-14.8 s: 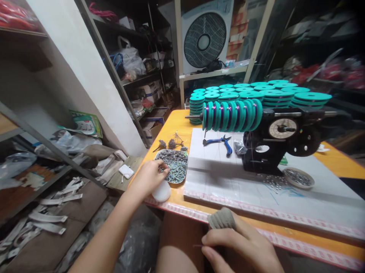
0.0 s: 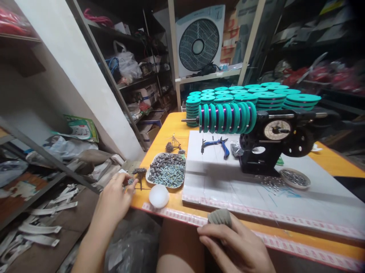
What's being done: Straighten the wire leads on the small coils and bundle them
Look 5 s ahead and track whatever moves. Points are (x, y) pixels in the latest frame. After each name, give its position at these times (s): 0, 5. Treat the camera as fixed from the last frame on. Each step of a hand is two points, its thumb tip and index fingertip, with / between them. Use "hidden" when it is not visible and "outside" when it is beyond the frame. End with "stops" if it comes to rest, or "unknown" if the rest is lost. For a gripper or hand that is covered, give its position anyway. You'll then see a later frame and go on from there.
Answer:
gray ribbed bundle: (220, 218) (209, 233)
bunch of dark gray beads on wires: (140, 173) (155, 267)
left hand: (135, 179)/(133, 182) (175, 248)/(176, 255)
right hand: (207, 236)/(200, 235) (200, 257)/(187, 255)

